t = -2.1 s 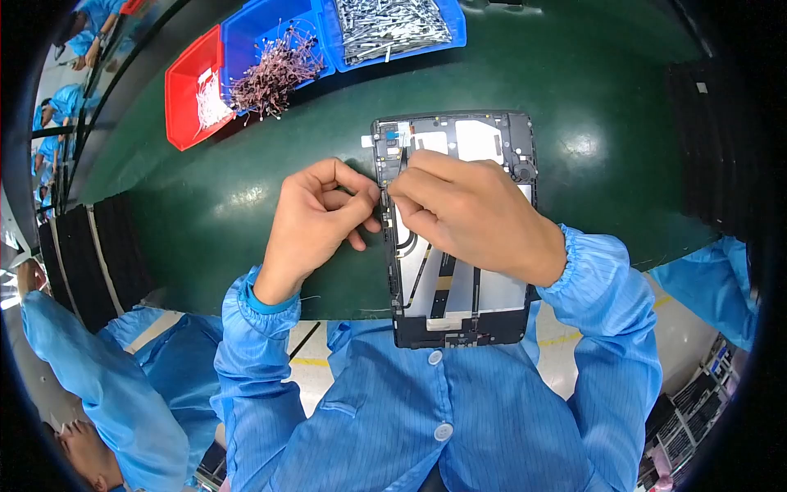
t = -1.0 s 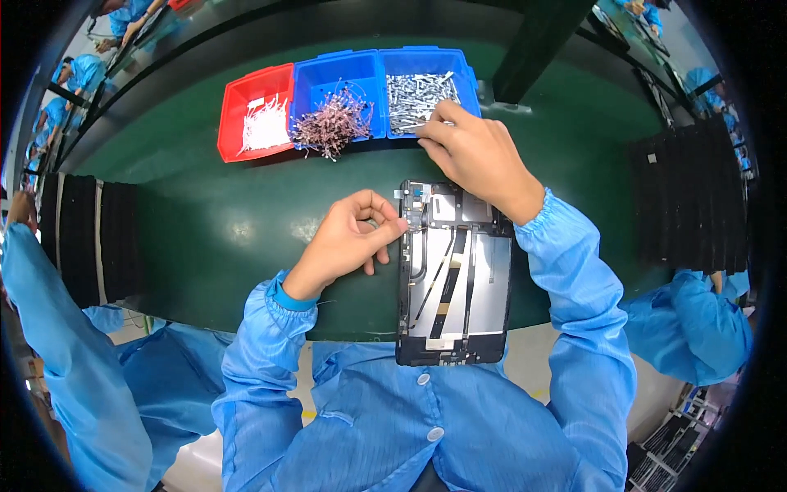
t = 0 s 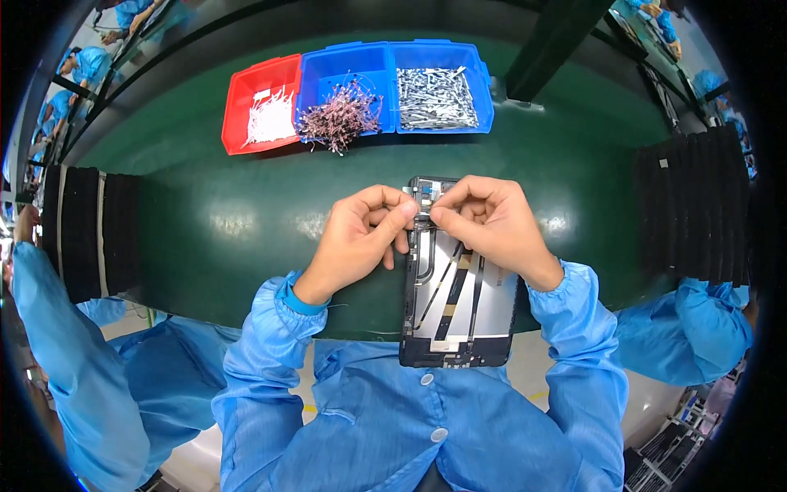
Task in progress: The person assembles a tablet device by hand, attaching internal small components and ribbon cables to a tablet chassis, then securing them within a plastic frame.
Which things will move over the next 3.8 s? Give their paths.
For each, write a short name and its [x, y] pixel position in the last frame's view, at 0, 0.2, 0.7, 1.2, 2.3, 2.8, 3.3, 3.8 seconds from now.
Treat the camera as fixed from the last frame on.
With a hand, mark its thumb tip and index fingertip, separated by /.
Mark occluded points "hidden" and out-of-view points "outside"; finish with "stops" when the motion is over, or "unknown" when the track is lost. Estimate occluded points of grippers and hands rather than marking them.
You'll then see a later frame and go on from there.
black tablet chassis with ribbon cables: [461, 276] [461, 276] [461, 276] [463, 279] [524, 130] [524, 137] [526, 142] [528, 149]
small silver button strip: [423, 214] [417, 218] [494, 175] [498, 251] [605, 205] [605, 216] [605, 218] [603, 226]
left hand: [412, 209]/[414, 210] [406, 205]/[416, 216] [231, 109]/[228, 110] [437, 276]/[423, 242] [524, 197]/[533, 165] [527, 204]/[532, 185] [527, 203]/[531, 185] [524, 205]/[536, 177]
right hand: [440, 211]/[440, 211] [436, 222]/[434, 217] [500, 174]/[499, 174] [498, 255]/[501, 255] [614, 199]/[610, 200] [611, 211]/[610, 215] [612, 216]/[611, 223] [613, 207]/[613, 207]

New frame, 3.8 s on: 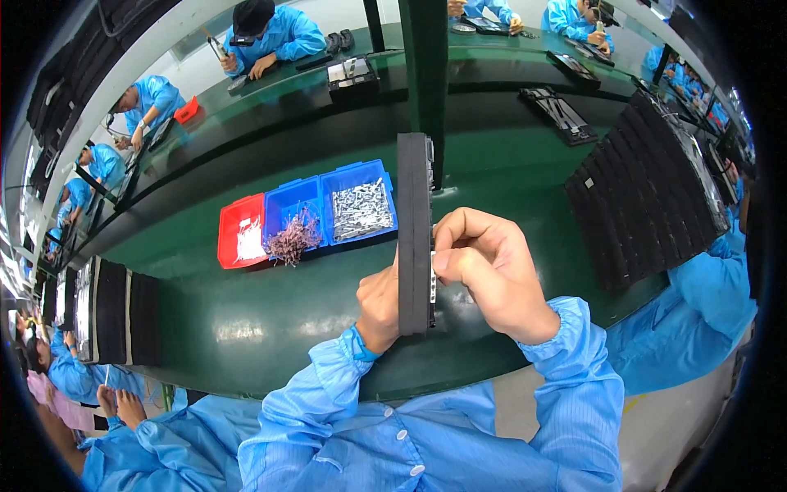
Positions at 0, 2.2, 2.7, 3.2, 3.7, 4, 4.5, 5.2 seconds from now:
black tablet chassis with ribbon cables: [416, 234] [522, 256] stops
black tablet chassis with ribbon cables: [557, 114] [523, 108] [526, 237] [414, 339] [386, 341] [395, 344] stops
thin wire with small component: hidden hidden hidden hidden [286, 237] [281, 250] [335, 313] [358, 330]
left hand: [427, 278]/[421, 253] [409, 307]/[410, 298] [319, 260]/[313, 246] [297, 240]/[294, 236] [281, 243]/[280, 239] [273, 259]/[275, 253] [323, 315]/[326, 310] [357, 340]/[356, 333]
right hand: [440, 259]/[440, 259] [537, 106]/[546, 118] [573, 276]/[573, 275] [430, 406]/[424, 430] [415, 291]/[420, 260] stops

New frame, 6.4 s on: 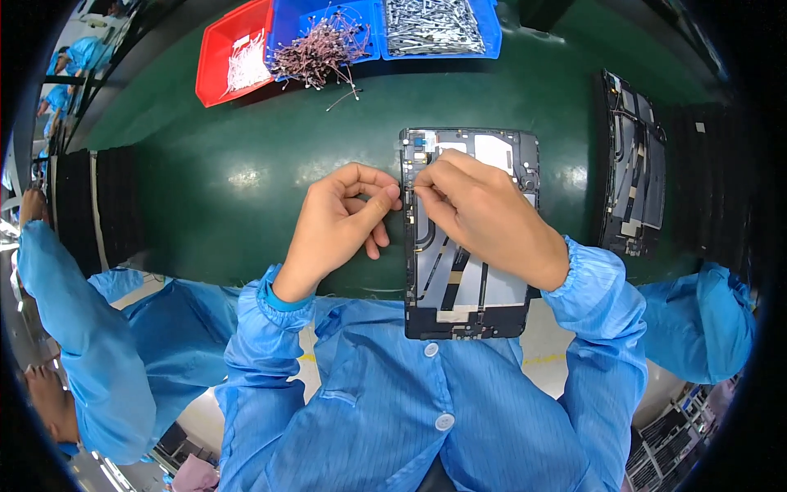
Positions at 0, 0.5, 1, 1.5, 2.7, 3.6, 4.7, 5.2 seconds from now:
small silver button strip: hidden hidden hidden hidden hidden [420, 116] [430, 148] [517, 169]
left hand: [394, 193]/[393, 189] [396, 194]/[393, 192] [392, 197]/[392, 195] [398, 194]/[394, 190] [422, 177]/[408, 173] [429, 131]/[419, 113] [418, 137]/[412, 124] [229, 78]/[223, 66]
right hand: [428, 198]/[431, 187] [427, 199]/[437, 192] [430, 201]/[436, 192] [435, 200]/[442, 193] [462, 21]/[465, 16] [467, 45]/[460, 37] [451, 158]/[454, 153] [530, 158]/[526, 159]

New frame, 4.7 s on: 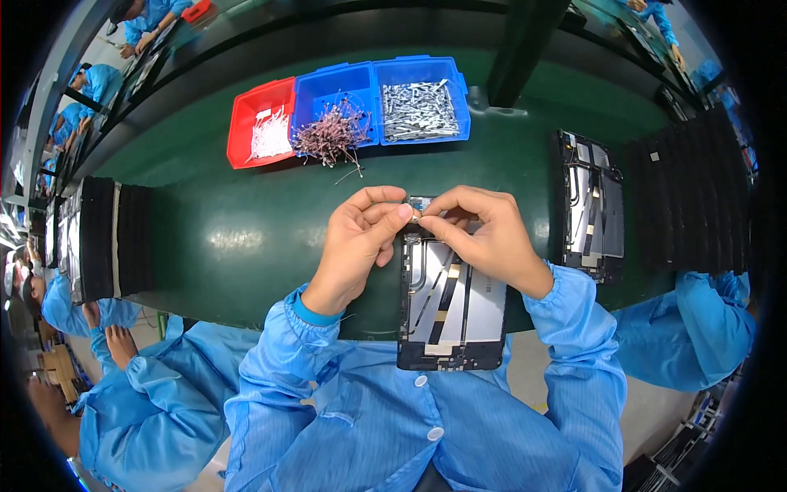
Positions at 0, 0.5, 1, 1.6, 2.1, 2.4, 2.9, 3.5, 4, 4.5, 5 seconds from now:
black tablet chassis with ribbon cables: [453, 285] [453, 285] [448, 291] [389, 208] [387, 211] [432, 191] [437, 190] [440, 192] [438, 195] [443, 198] [464, 212]
small silver button strip: [414, 215] [482, 226] [480, 258] [562, 157] [643, 129] [535, 233] [480, 279] [478, 283] [479, 281] [485, 282] [496, 290]
left hand: [406, 207]/[401, 197] [259, 149]/[254, 138] [434, 277]/[429, 259] [413, 253]/[408, 272] [410, 251]/[408, 254] [422, 238]/[410, 191] [440, 242]/[418, 205] [446, 241]/[423, 204] [459, 252]/[434, 230] [442, 240]/[430, 214] [446, 245]/[447, 218]
right hand: [430, 221]/[432, 218] [491, 217]/[489, 218] [484, 262]/[488, 259] [574, 170]/[581, 160] [657, 135]/[651, 121] [547, 224]/[544, 222] [487, 276]/[490, 269] [484, 283]/[492, 279] [489, 278]/[496, 281] [492, 262]/[497, 246] [493, 326]/[516, 247]

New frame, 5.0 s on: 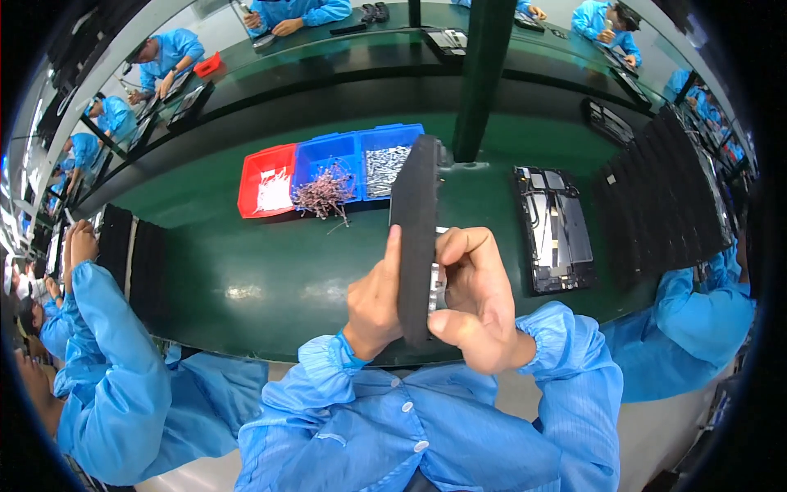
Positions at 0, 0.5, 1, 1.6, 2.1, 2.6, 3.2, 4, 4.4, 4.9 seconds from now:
black tablet chassis with ribbon cables: [417, 242] [483, 251] [551, 220] [545, 218] stops
black tablet chassis with ribbon cables: [609, 122] [609, 122] [609, 122] [609, 122] [609, 122] [609, 122] [575, 116] [544, 103] [551, 117] [445, 303]
thin wire with small component: hidden hidden hidden hidden [344, 227] [393, 252] hidden hidden [414, 256] [391, 259]
left hand: [411, 275]/[407, 250] [451, 284]/[447, 260] [403, 289]/[398, 269] [343, 233]/[341, 221] [347, 234]/[342, 231] [388, 255]/[389, 255] [420, 276]/[423, 273] [427, 279]/[432, 272] [405, 261]/[411, 256] [380, 264]/[382, 256]
right hand: [436, 317]/[446, 255] [549, 267]/[546, 240] [590, 229]/[590, 217] [555, 185]/[587, 168] [525, 203]/[572, 164] [546, 136]/[581, 124] [600, 136]/[613, 154] [563, 110]/[571, 124] [579, 129]/[584, 150] [472, 370]/[462, 376]

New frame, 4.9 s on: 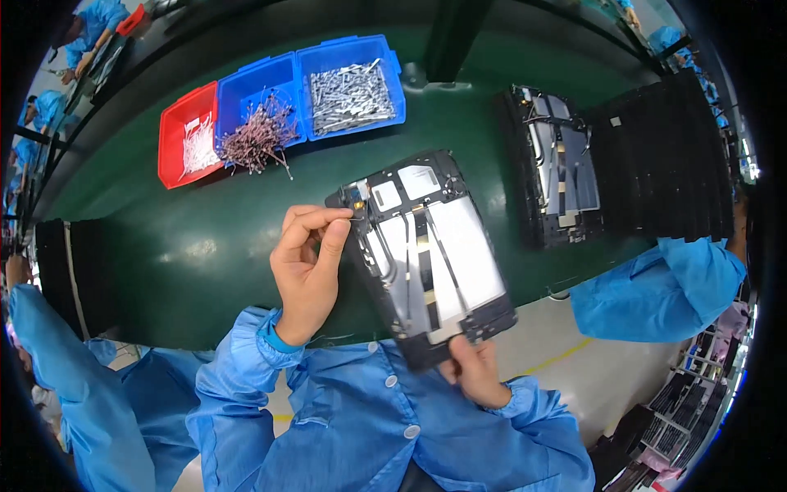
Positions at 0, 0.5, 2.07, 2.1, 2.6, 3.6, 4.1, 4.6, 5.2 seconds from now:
black tablet chassis with ribbon cables: [424, 258] [395, 269] [406, 275] stops
small silver button strip: hidden hidden hidden hidden hidden hidden hidden [374, 65] [352, 211]
thin wire with small component: [357, 219] [362, 263] [353, 239] [351, 239] [347, 240] [347, 238] [354, 237] hidden hidden
left hand: [342, 226]/[344, 216] [354, 269]/[355, 258] [340, 252]/[334, 229] [338, 250]/[328, 223] [338, 244]/[335, 241] [338, 243]/[335, 242] [351, 238]/[342, 233] [353, 235]/[342, 227] [342, 222]/[339, 217]
right hand: [462, 338]/[450, 343] [428, 206]/[448, 156] [368, 254]/[371, 245] [368, 249]/[371, 241] [363, 248]/[369, 242] [366, 247]/[367, 238] [380, 233]/[386, 229] [352, 103]/[353, 99] [369, 216]/[372, 206]

